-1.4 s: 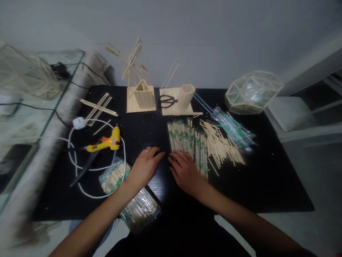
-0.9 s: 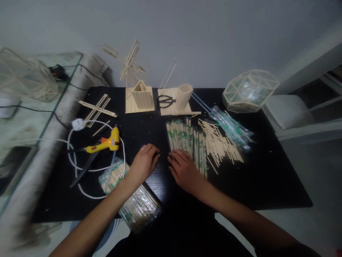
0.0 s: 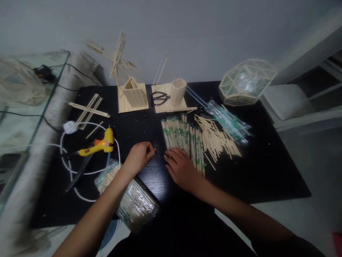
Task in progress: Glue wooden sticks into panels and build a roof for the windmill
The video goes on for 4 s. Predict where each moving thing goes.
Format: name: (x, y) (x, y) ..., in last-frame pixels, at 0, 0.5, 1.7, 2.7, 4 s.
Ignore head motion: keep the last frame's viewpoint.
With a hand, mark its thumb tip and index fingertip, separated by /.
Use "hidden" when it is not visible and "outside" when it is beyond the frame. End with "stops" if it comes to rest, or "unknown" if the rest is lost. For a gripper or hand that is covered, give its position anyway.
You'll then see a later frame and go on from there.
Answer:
left hand: (156, 149)/(152, 154) (156, 149)/(152, 155) (157, 149)/(153, 154) (153, 150)/(153, 153) (141, 163)/(143, 160)
right hand: (166, 164)/(163, 157) (167, 164)/(162, 157) (167, 164)/(162, 157) (167, 164)/(162, 156) (161, 155)/(161, 158)

